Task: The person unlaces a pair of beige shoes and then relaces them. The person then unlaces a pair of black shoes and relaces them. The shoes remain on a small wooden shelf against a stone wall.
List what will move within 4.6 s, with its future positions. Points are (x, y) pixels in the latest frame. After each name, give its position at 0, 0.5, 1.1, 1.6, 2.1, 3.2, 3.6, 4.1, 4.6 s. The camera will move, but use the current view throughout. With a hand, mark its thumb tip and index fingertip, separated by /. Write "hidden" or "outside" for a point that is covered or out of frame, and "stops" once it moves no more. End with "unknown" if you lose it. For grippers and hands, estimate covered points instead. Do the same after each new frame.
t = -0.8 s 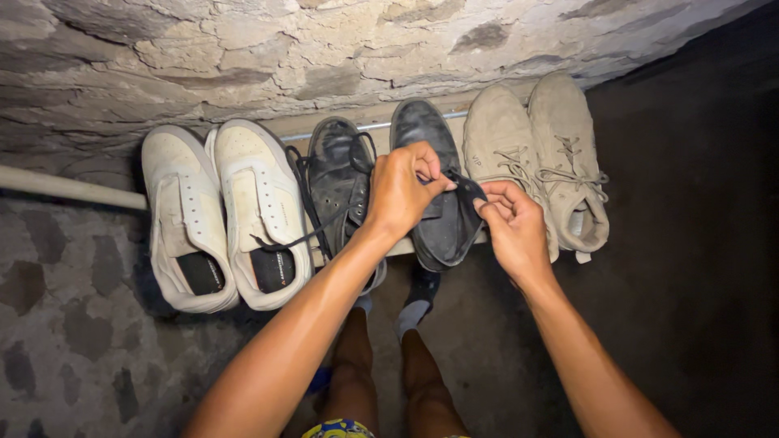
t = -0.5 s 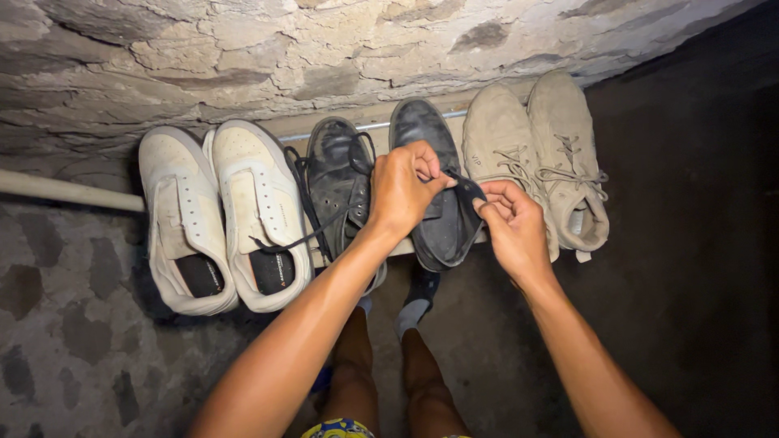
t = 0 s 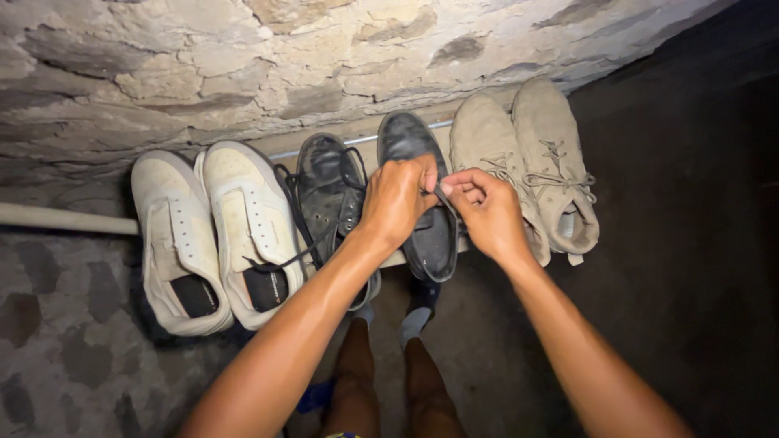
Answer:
black shoelace: (436, 187) (479, 160) (499, 170) (411, 210) (404, 211) (340, 237) (412, 203) (424, 174) (432, 194)
left hand: (436, 198)/(426, 180) (442, 185)/(463, 157) (457, 173)/(459, 161) (401, 217)/(395, 196) (389, 210)/(398, 202) (236, 243)/(235, 236) (406, 190)/(407, 168) (407, 122)/(427, 109) (431, 184)/(442, 172)
right hand: (446, 192)/(445, 185) (561, 108)/(562, 105) (575, 120)/(573, 115) (432, 208)/(430, 201) (414, 217)/(413, 209) (372, 187)/(363, 180) (417, 181)/(412, 166) (449, 204)/(465, 167) (455, 209)/(454, 195)

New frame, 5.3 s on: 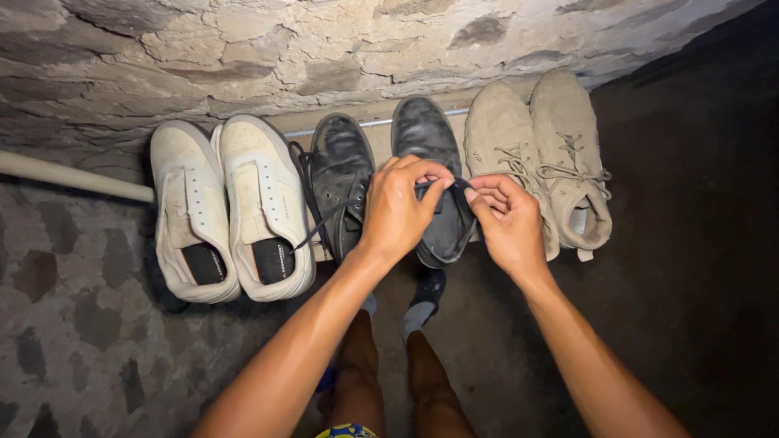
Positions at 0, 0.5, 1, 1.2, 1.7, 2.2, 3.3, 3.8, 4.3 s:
black shoelace: (441, 184) (442, 184) (443, 187) (446, 188) (444, 184) (451, 184) (444, 160) (424, 180) (426, 183)
left hand: (447, 181)/(446, 176) (441, 185)/(440, 180) (446, 189)/(445, 182) (448, 191)/(443, 182) (387, 209)/(390, 189) (412, 148)/(389, 172) (440, 149)/(453, 146) (306, 165)/(311, 130) (406, 190)/(412, 173)
right hand: (470, 195)/(470, 185) (471, 195)/(472, 185) (472, 189)/(464, 181) (462, 183)/(456, 181) (589, 110)/(590, 110) (530, 136)/(527, 125) (481, 158)/(465, 139) (529, 192)/(533, 157) (450, 197)/(450, 190)

